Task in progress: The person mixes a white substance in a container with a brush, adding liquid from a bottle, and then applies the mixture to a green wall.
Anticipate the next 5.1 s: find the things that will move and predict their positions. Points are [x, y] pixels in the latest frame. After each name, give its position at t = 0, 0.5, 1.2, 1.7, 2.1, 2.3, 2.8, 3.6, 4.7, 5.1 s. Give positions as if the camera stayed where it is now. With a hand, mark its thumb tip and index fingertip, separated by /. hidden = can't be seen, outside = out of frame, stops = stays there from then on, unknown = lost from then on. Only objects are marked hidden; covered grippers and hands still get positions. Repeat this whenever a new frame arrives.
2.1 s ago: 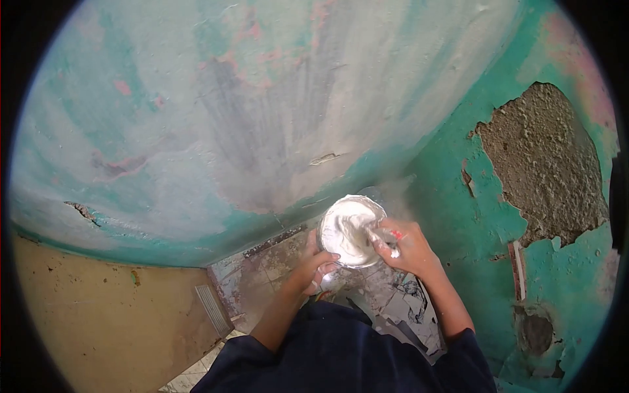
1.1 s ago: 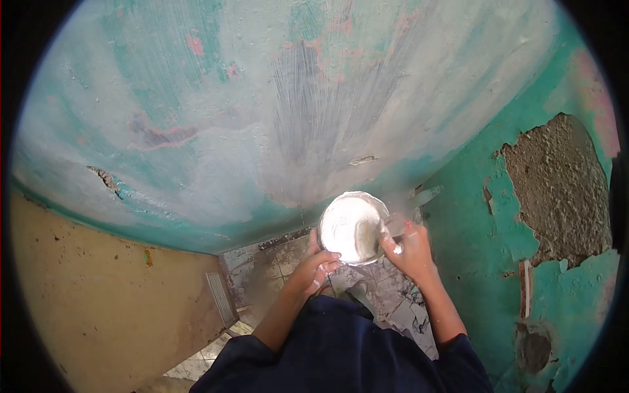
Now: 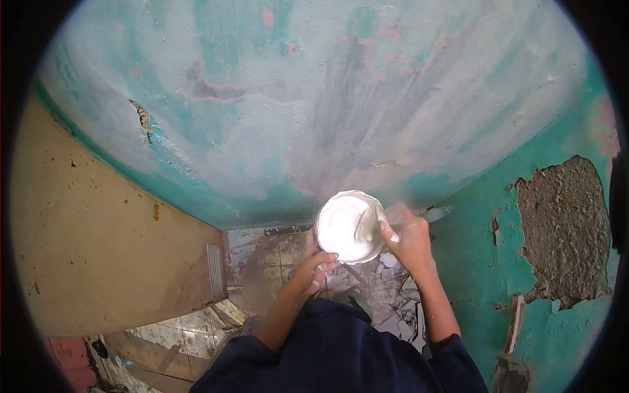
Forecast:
round white paint container: [350, 227] [319, 226] [330, 220] [340, 214] [322, 209] [316, 213] [295, 217] [315, 222] [328, 227] [286, 226]
paintbrush with red-tipped handle: [379, 220] [333, 222] [330, 220] [348, 214] [342, 207] [323, 209] [294, 223] [328, 232] [350, 214] [294, 209]
left hand: [335, 256]/[324, 225] [299, 251]/[295, 221] [309, 247]/[307, 218] [321, 240]/[317, 214] [303, 234]/[300, 208] [296, 239]/[295, 212] [273, 242]/[274, 215] [297, 251]/[291, 224] [320, 258]/[304, 231] [272, 255]/[264, 227]
right hand: [380, 222]/[388, 216] [334, 223]/[345, 217] [329, 218]/[342, 214] [343, 213]/[354, 209] [346, 205]/[354, 203] [323, 209]/[328, 205] [298, 221]/[304, 222] [331, 227]/[338, 223] [352, 209]/[359, 210] [292, 208]/[298, 199]

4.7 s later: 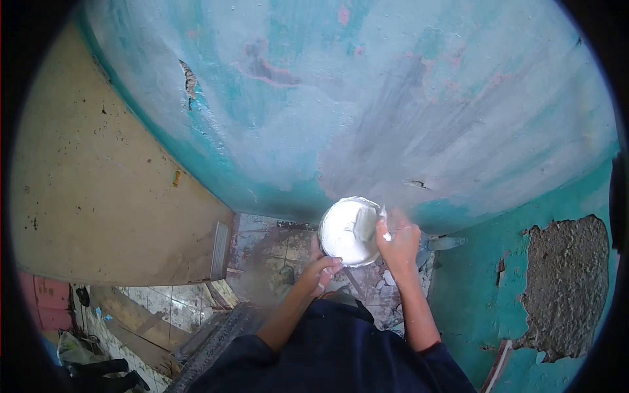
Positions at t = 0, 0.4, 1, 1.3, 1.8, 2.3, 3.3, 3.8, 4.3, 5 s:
round white paint container: [352, 232] [311, 222] [280, 208] [279, 206] [280, 204] [283, 206] [279, 209] [281, 210] stops
paintbrush with red-tipped handle: [378, 224] [325, 207] [292, 211] [291, 198] [285, 207] [279, 204] [276, 201] [285, 198] [291, 200] [278, 198]
left hand: [337, 261]/[326, 230] [291, 247]/[288, 218] [258, 230]/[260, 205] [256, 230]/[259, 204] [259, 229]/[261, 202] [261, 230]/[264, 203] [255, 230]/[262, 205] [256, 232]/[262, 207] [257, 231]/[261, 203] [261, 231]/[265, 205]
right hand: [381, 219]/[387, 221] [324, 206]/[331, 198] [292, 206]/[300, 202] [293, 196]/[299, 194] [289, 195]/[295, 203] [280, 198]/[289, 197] [279, 196]/[286, 199] [286, 195]/[294, 198] [294, 193]/[301, 198] [279, 190]/[287, 198]

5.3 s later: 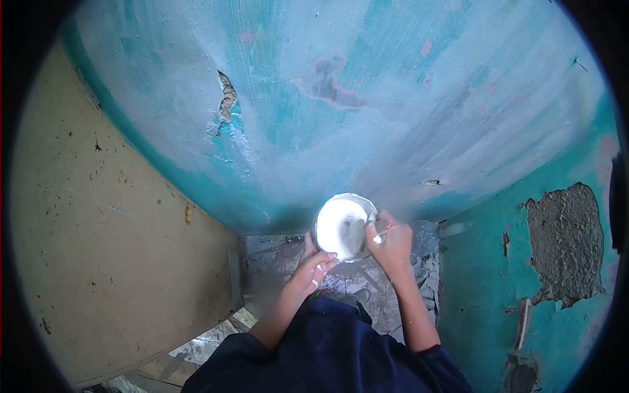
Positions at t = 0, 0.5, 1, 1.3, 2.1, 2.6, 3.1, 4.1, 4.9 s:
right hand: [372, 220]/[379, 223] [361, 226]/[370, 225] [361, 222]/[367, 226] [373, 222]/[381, 218] [377, 219]/[383, 224] [383, 220]/[389, 223] [374, 227]/[380, 223] [363, 223]/[368, 223] [376, 223]/[383, 221]

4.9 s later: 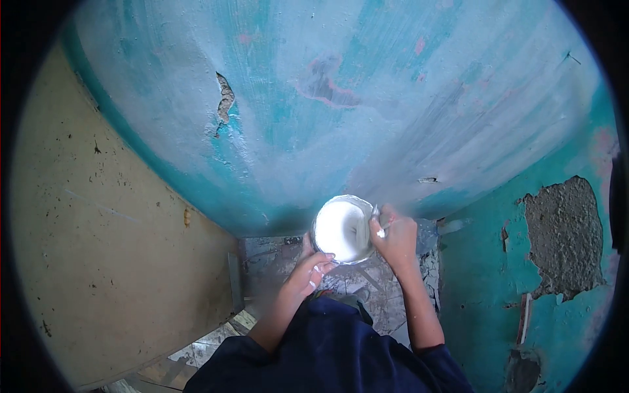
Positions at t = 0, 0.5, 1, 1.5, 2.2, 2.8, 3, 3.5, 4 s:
paintbrush with red-tipped handle: [374, 224] [369, 230] [358, 232] [355, 233] [359, 222] [384, 212] [389, 213] [411, 207] [390, 221]
right hand: [374, 220]/[381, 218] [368, 221]/[375, 225] [360, 224]/[367, 227] [356, 224]/[361, 223] [361, 219]/[366, 214] [391, 212]/[391, 210] [397, 213]/[398, 211] [419, 207]/[419, 204] [409, 218]/[404, 211]

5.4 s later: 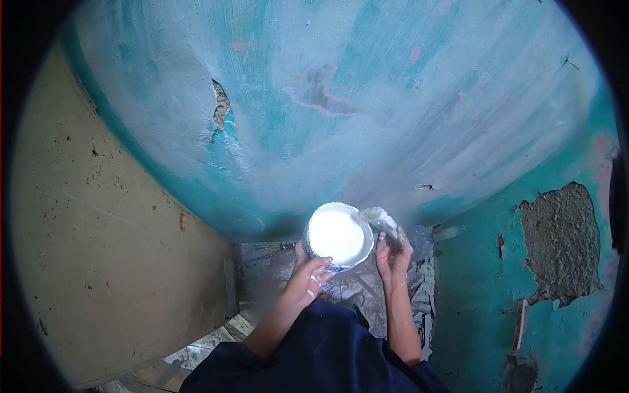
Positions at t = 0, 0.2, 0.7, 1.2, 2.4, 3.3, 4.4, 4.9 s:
round white paint container: [338, 237] [338, 236] [332, 244] [331, 243] [367, 257] [317, 272] [223, 262] [221, 260]
paintbrush with red-tipped handle: [384, 222] [376, 228] [376, 225] [374, 222] [394, 233] [399, 171] hidden outside
left hand: [328, 261]/[313, 236] [329, 261]/[311, 237] [322, 268]/[307, 243] [318, 267]/[304, 243] [365, 290]/[337, 264] [315, 306]/[292, 282] [212, 289]/[219, 284] [211, 288]/[209, 274]
right hand: [401, 233]/[397, 227] [390, 238]/[386, 229] [390, 231]/[383, 224] [387, 231]/[384, 223] [412, 230]/[402, 224] [403, 177]/[404, 153] unknown

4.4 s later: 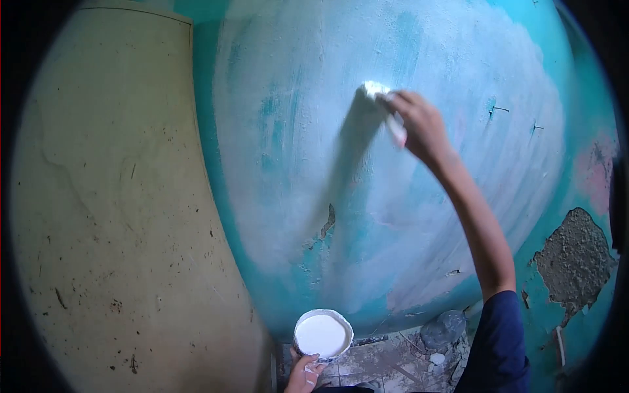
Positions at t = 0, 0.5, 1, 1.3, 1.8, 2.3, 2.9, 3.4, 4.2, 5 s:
round white paint container: [322, 335] [318, 335] [313, 337] [314, 338] [313, 338] [314, 339] [319, 338] [318, 337] [327, 331] [343, 315]
paintbrush with red-tipped handle: [385, 108] [387, 112] [357, 242] [404, 110] [364, 237] [367, 242] [402, 150] [412, 98] [432, 29] [424, 23]
left hand: [312, 357]/[316, 353] [308, 357]/[304, 347] [305, 360]/[302, 347] [305, 361]/[305, 350] [303, 360]/[304, 349] [303, 360]/[301, 347] [308, 357]/[313, 352] [309, 356]/[314, 352] [319, 349]/[316, 339] [342, 339]/[331, 327]
right hand: [389, 112]/[380, 96] [392, 120]/[385, 110] [361, 247]/[353, 237] [405, 122]/[400, 102] [370, 244]/[363, 233] [371, 246]/[363, 236] [404, 164]/[396, 145] [417, 106]/[408, 90] [434, 37]/[429, 32] [428, 34]/[421, 23]

